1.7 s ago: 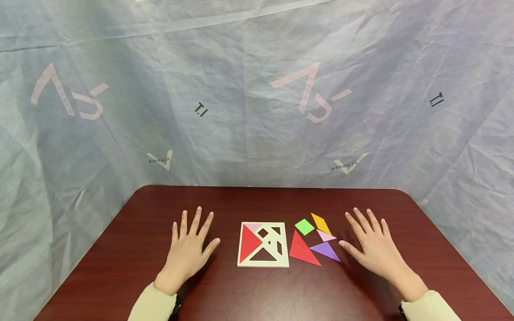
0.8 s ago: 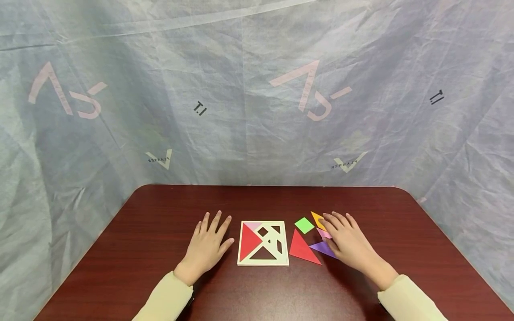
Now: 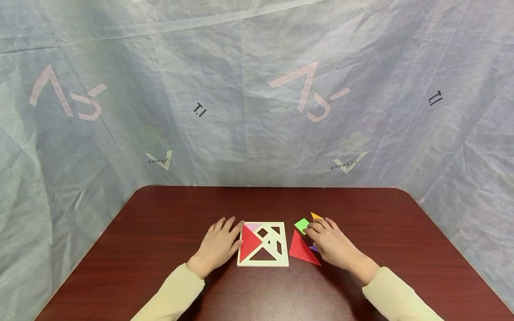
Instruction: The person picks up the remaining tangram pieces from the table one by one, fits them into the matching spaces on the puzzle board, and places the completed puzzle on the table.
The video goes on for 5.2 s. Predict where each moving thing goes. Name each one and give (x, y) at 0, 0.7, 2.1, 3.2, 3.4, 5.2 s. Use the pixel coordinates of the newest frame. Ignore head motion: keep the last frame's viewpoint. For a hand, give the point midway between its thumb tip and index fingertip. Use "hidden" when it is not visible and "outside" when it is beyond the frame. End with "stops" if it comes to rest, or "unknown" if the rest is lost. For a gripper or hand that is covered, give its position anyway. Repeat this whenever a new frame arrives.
right hand: (311, 238) (305, 245) (304, 250) (298, 253) (298, 253) (303, 252)

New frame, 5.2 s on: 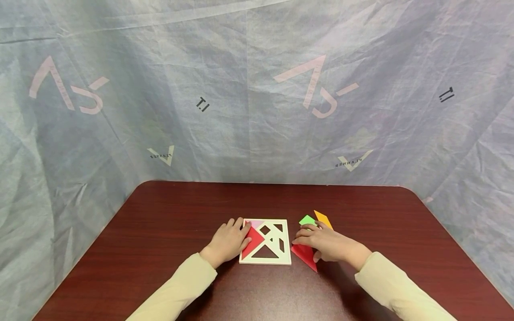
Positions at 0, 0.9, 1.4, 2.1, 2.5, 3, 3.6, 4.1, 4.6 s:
large red triangle tangram piece: (304, 253) (305, 255) (305, 255) (306, 255) (305, 254) (305, 253) (305, 250) (304, 248) (300, 243)
right hand: (306, 251) (307, 253) (308, 255) (308, 254) (307, 251) (307, 244) (309, 243) (309, 240) (304, 235)

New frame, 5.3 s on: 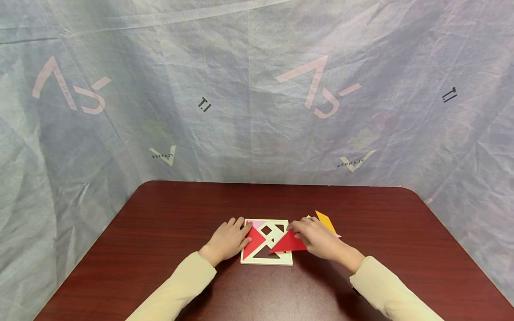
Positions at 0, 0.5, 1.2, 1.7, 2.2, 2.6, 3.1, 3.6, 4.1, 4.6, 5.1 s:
large red triangle tangram piece: (289, 243) (283, 244) (274, 247) (267, 250) (264, 253) stops
right hand: (293, 235) (288, 235) (277, 238) (272, 240) (268, 242) (268, 243) (269, 243) (269, 245) (269, 245) (268, 250) (267, 258)

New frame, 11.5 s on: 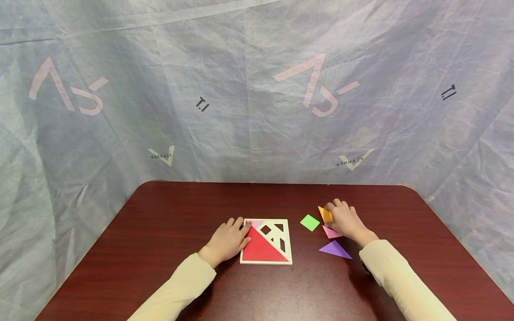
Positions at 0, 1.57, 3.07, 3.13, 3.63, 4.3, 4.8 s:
orange parallelogram tangram piece: (326, 216) (325, 219) (302, 233) (302, 233) (293, 237) (285, 241) (283, 242)
right hand: (327, 219) (328, 213) (306, 225) (304, 225) (296, 229) (288, 233) (285, 234)

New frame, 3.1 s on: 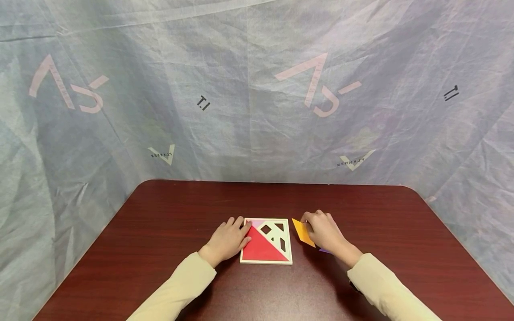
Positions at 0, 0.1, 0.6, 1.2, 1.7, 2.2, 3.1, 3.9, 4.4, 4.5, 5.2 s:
orange parallelogram tangram piece: (303, 233) (302, 233) (293, 237) (285, 241) (283, 241) stops
right hand: (306, 225) (305, 225) (296, 228) (288, 233) (286, 234) (285, 233) (284, 239) (281, 242) (282, 246) (282, 247) (284, 250)

